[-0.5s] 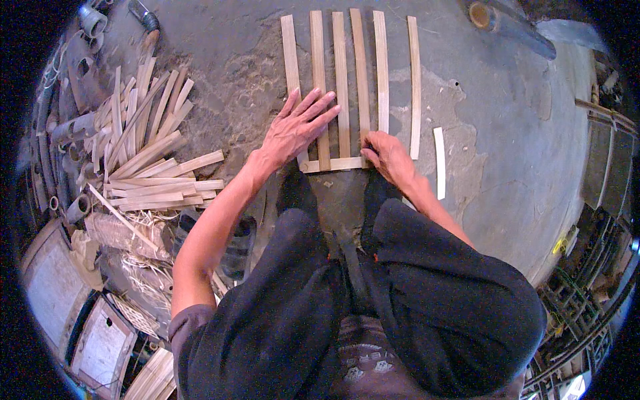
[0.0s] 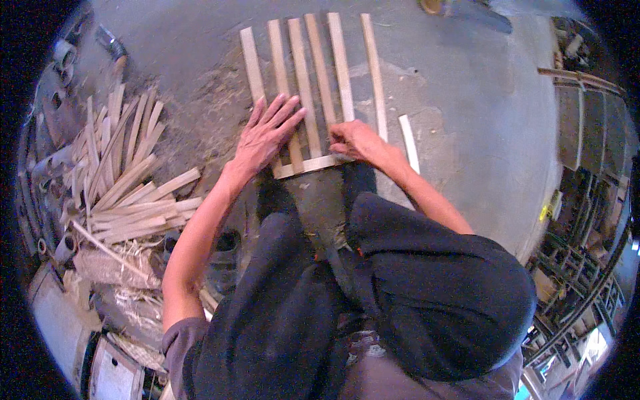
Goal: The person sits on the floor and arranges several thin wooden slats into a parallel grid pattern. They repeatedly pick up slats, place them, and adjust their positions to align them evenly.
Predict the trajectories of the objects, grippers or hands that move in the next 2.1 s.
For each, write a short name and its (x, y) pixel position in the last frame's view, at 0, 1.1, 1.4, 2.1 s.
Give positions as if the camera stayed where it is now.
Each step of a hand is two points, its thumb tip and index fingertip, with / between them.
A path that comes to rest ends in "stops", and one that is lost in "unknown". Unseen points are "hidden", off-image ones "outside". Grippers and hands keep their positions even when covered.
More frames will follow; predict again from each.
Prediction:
short pale wooden slat: (410, 143) (312, 166) stops
right hand: (332, 149)/(337, 140) (334, 168)/(323, 158) (331, 169)/(321, 159) (330, 173)/(319, 163)

